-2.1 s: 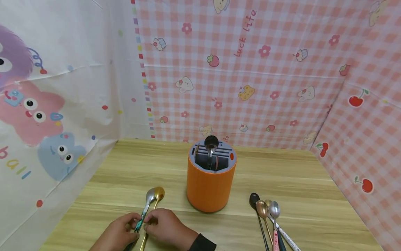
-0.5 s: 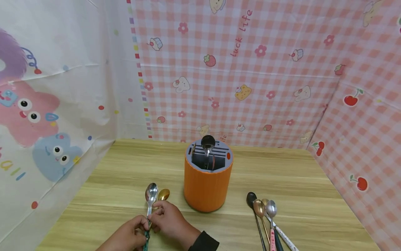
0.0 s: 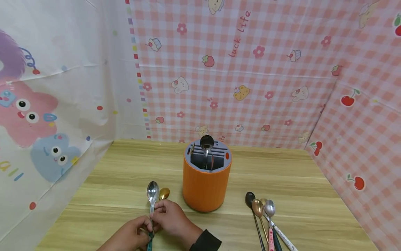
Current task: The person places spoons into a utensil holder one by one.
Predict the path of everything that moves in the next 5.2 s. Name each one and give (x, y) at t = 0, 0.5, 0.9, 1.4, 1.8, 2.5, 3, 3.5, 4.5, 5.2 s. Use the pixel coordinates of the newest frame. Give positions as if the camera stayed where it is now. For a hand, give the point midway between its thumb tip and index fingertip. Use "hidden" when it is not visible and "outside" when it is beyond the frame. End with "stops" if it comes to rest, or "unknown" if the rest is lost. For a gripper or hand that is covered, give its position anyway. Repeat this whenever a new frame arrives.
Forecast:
silver spoon with green handle: (152, 211) (156, 206) (162, 197) (172, 179) (181, 168) (192, 153) (194, 144) (194, 143) (193, 150) (193, 150)
left hand: (151, 231) (157, 222) (163, 210) (172, 194) (179, 183) (191, 168) (195, 161) (196, 158) (189, 160) (174, 180)
right hand: (153, 208) (158, 197) (163, 188) (174, 175) (183, 165) (195, 150) (199, 149) (200, 149) (197, 156) (175, 180)

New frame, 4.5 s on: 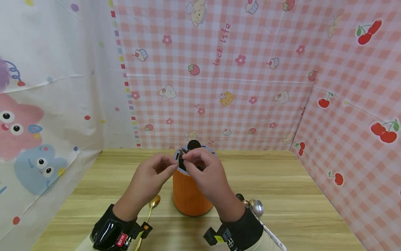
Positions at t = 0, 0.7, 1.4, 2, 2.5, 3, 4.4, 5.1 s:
long gold spoon: (147, 219) (147, 219) (147, 219) (147, 219) (150, 221) (150, 219) (154, 221) (158, 211)
left hand: (177, 164) (162, 185) (148, 209) (146, 221) (149, 222) (148, 222) (155, 227) (162, 217)
right hand: (184, 159) (163, 184) (153, 206) (153, 214) (153, 216) (153, 216) (155, 215) (158, 198)

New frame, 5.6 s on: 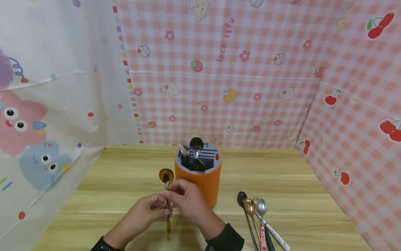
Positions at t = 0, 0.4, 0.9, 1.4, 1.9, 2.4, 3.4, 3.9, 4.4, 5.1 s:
long gold spoon: (168, 199) (175, 186) (189, 166) (197, 149) (195, 148) (192, 161) stops
left hand: (171, 206) (178, 193) (187, 178) (193, 164) (192, 163) (189, 164) (220, 183) (235, 192) (242, 204) (248, 219)
right hand: (166, 188) (174, 178) (188, 159) (197, 144) (194, 148) (195, 149) (223, 172) (233, 184) (239, 197) (247, 213)

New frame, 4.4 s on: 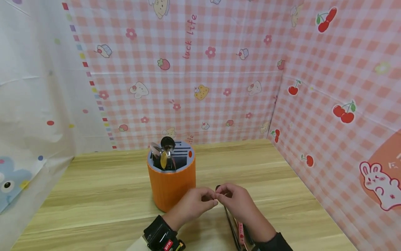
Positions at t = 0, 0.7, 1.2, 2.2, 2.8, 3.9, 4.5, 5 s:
long black spoon: (228, 217) (228, 217) (228, 217) (223, 210) (211, 206) (223, 207) (224, 203) (226, 203)
left hand: (217, 198) (224, 212) (227, 219) (223, 220) (222, 219) (222, 217) (222, 213) (221, 211)
right hand: (213, 192) (223, 206) (226, 212) (225, 215) (223, 216) (223, 211) (221, 201) (224, 192)

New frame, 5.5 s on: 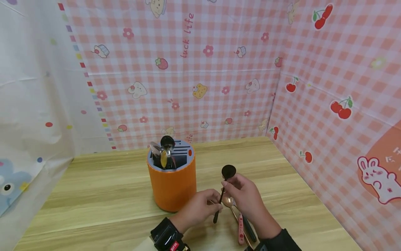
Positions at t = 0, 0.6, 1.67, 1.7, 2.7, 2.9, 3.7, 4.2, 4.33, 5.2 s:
long black spoon: (222, 192) (217, 178) (195, 141) (195, 141) (185, 154) (182, 160) (188, 159) stops
silver spoon with pink handle: (241, 222) (241, 222) (241, 222) (241, 222) (241, 222) (241, 222) (241, 222) (241, 222) (241, 222) (242, 211)
left hand: (220, 201) (215, 188) (193, 152) (192, 151) (178, 160) (178, 160) (205, 176) (225, 198) (227, 201) (232, 212)
right hand: (221, 181) (215, 167) (194, 133) (193, 132) (179, 155) (179, 158) (208, 168) (226, 191) (229, 197) (233, 209)

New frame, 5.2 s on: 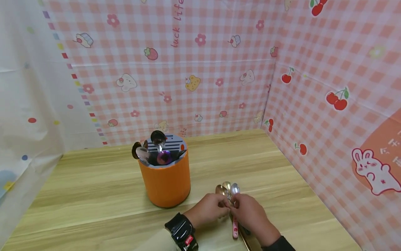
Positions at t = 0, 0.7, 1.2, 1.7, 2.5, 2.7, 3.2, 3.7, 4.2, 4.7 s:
silver spoon with pink handle: (235, 211) (234, 209) (233, 202) (233, 193) (218, 188) (213, 186) (190, 182) (149, 159) (140, 144) (138, 151)
left hand: (227, 207) (228, 208) (228, 208) (230, 206) (228, 199) (225, 197) (210, 189) (191, 170) (174, 154) (171, 154)
right hand: (228, 203) (227, 200) (232, 195) (228, 186) (219, 182) (217, 179) (207, 165) (192, 140) (178, 132) (172, 140)

